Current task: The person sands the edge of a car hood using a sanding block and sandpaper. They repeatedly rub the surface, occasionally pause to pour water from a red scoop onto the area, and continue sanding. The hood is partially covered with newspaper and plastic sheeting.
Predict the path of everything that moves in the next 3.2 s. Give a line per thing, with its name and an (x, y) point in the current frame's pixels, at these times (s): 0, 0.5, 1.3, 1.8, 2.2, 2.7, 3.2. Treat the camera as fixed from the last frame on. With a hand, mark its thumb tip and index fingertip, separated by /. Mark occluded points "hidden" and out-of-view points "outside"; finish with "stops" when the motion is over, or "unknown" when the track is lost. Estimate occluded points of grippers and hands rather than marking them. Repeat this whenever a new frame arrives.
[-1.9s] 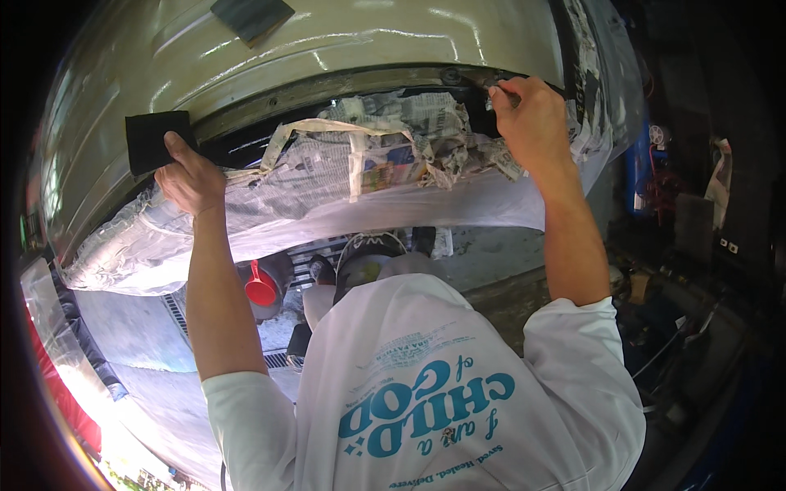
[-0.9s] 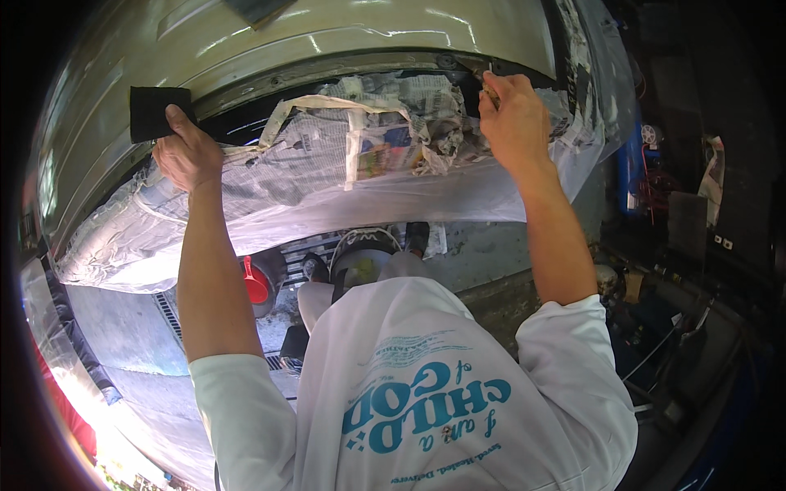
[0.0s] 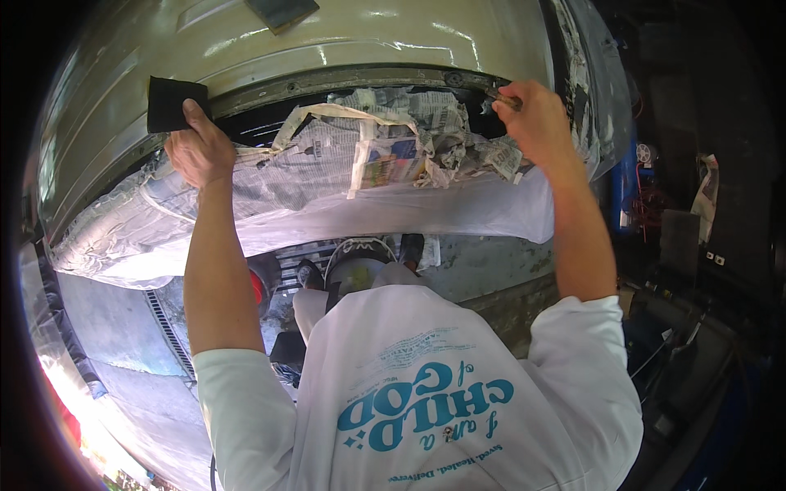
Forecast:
black sandpaper block: (176, 104) (176, 106) (174, 106) (176, 107) (177, 102) (177, 101) (152, 115)
metal scraper with handle: (489, 92) (485, 96) (488, 86) (483, 94) (490, 76) (510, 90) (508, 92)
left hand: (192, 100)/(192, 110) (192, 102)/(191, 108) (193, 102)/(191, 107) (192, 102)/(192, 106) (195, 98)/(192, 109) (194, 97)/(192, 104) (172, 112)/(162, 118)
right hand: (501, 103)/(508, 93) (491, 106)/(498, 98) (498, 91)/(507, 83) (490, 104)/(498, 96) (507, 77)/(514, 74) (514, 101)/(520, 96) (516, 103)/(516, 85)

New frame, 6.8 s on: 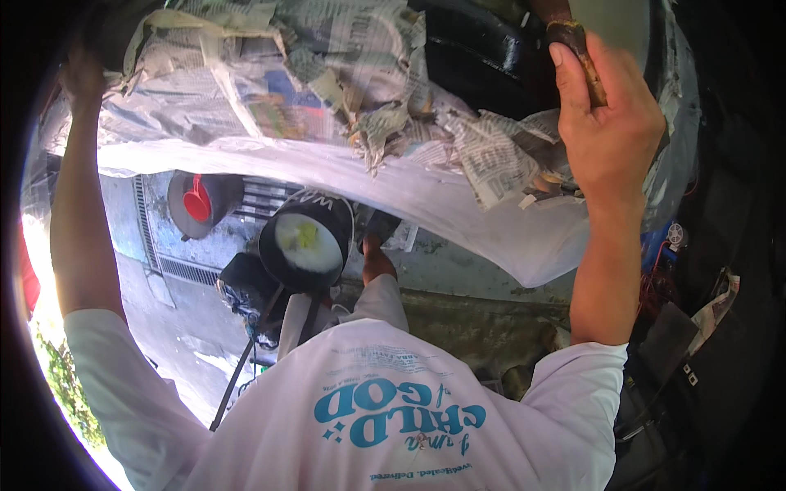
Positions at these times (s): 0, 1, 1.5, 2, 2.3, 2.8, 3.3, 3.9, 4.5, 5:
metal scraper with handle: (569, 39) (552, 17) (566, 36) (537, 26) (555, 38) (565, 52) (560, 40) (561, 40) (542, 26) (564, 48)
right hand: (557, 50)/(575, 34) (550, 32)/(564, 14) (555, 52)/(580, 33) (532, 45)/(558, 28) (544, 57)/(570, 46) (552, 76)/(557, 74) (534, 51)/(547, 77) (539, 52)/(562, 76) (513, 45)/(517, 70) (537, 47)/(541, 73)

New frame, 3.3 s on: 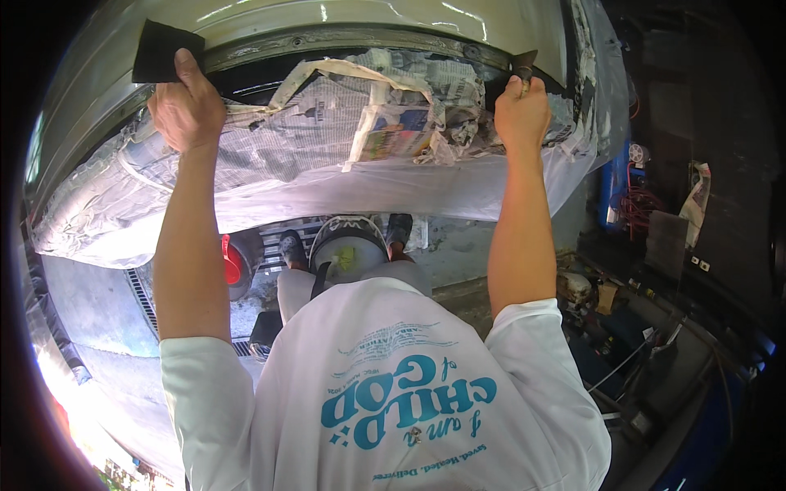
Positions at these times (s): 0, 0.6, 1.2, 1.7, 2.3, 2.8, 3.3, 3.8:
right hand: (513, 79)/(519, 88) (516, 79)/(525, 85) (501, 77)/(501, 87) (511, 74)/(512, 84) (515, 74)/(512, 84) (507, 77)/(502, 83) stops

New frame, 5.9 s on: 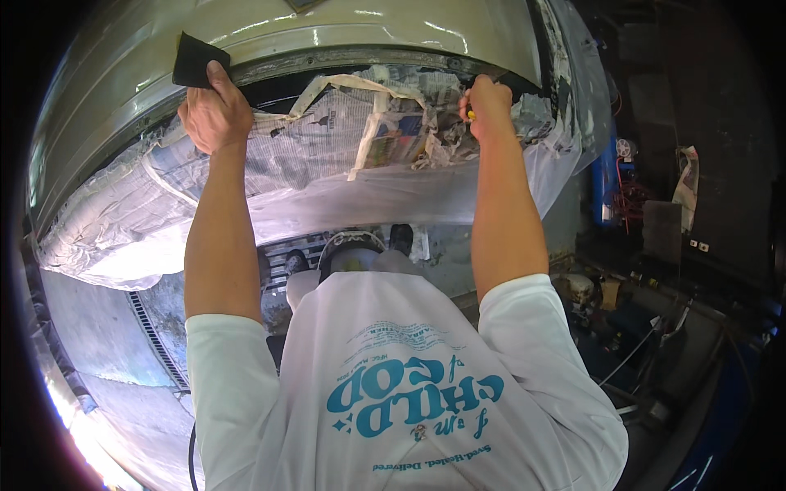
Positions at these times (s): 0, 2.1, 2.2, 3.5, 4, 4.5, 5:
metal scraper with handle: (484, 81) (487, 77) (486, 75) (494, 53) (499, 54) (495, 68) (493, 66)
right hand: (479, 78)/(471, 86) (483, 79)/(477, 86) (482, 79)/(475, 86) (476, 62)/(503, 62) (487, 60)/(504, 57) (492, 78)/(505, 87) (491, 76)/(503, 85)

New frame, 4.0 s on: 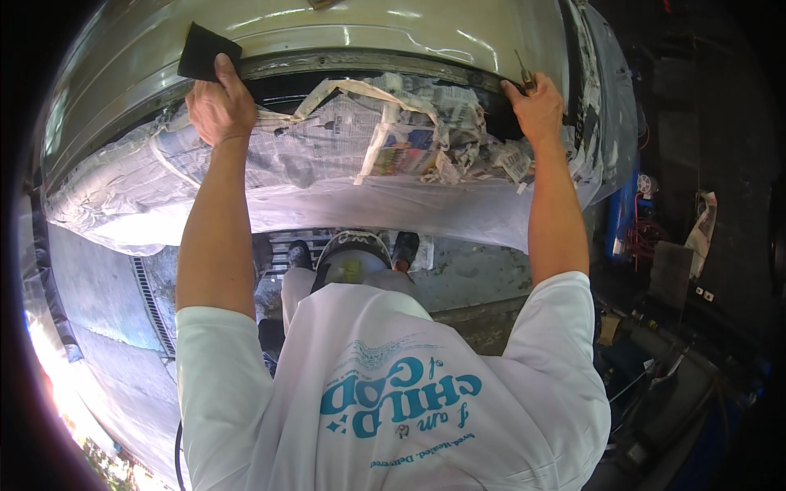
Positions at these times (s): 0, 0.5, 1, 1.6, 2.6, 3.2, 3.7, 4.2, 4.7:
black sandpaper block: (208, 54) (207, 54) (207, 52) (208, 53) hidden (209, 51) (215, 51) (211, 50) (224, 41)
metal scraper with handle: (526, 76) (519, 91) (517, 89) (518, 89) (522, 90) (511, 87) (567, 148) (565, 259) (545, 254)
right hand: (511, 81)/(530, 80) (514, 101)/(527, 112) (513, 99)/(526, 110) (511, 98)/(525, 110) (512, 97)/(524, 113) (507, 98)/(520, 114) (556, 152)/(543, 156) (558, 252)/(555, 252) (539, 246)/(535, 246)

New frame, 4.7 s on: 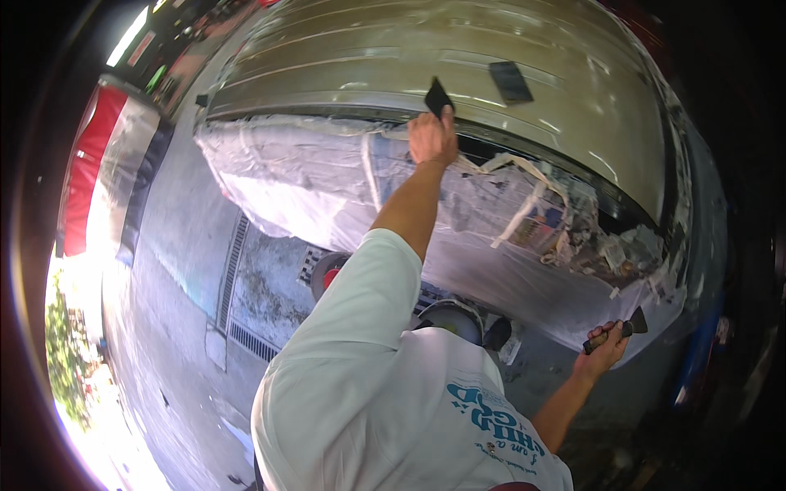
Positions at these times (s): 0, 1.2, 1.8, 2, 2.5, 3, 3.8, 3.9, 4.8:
black sandpaper block: (438, 98) (420, 270) (339, 341) (334, 383) (329, 369) (300, 327) (306, 346) (304, 347) (322, 336)
metal scraper with handle: (621, 330) (457, 256) (338, 329) (343, 374) (337, 359) (310, 317) (316, 337) (313, 335) (328, 335)
red plastic water scoop: (330, 279) (330, 279) (330, 279) (330, 281) (330, 286) (299, 238) (345, 111) (328, 105) (264, 114)
left hand: (446, 109)/(435, 118) (419, 274)/(436, 266) (330, 342)/(340, 338) (335, 381)/(344, 376) (329, 368)/(338, 363) (301, 325)/(311, 320) (305, 342)/(315, 339) (303, 343)/(314, 340) (312, 338)/(322, 335)
right hand: (618, 322)/(615, 323) (461, 263)/(456, 264) (361, 272)/(363, 272) (356, 275)/(345, 267) (349, 293)/(363, 291) (343, 280)/(339, 282) (423, 127)/(418, 127) (410, 119)/(402, 120) (315, 106)/(317, 109)

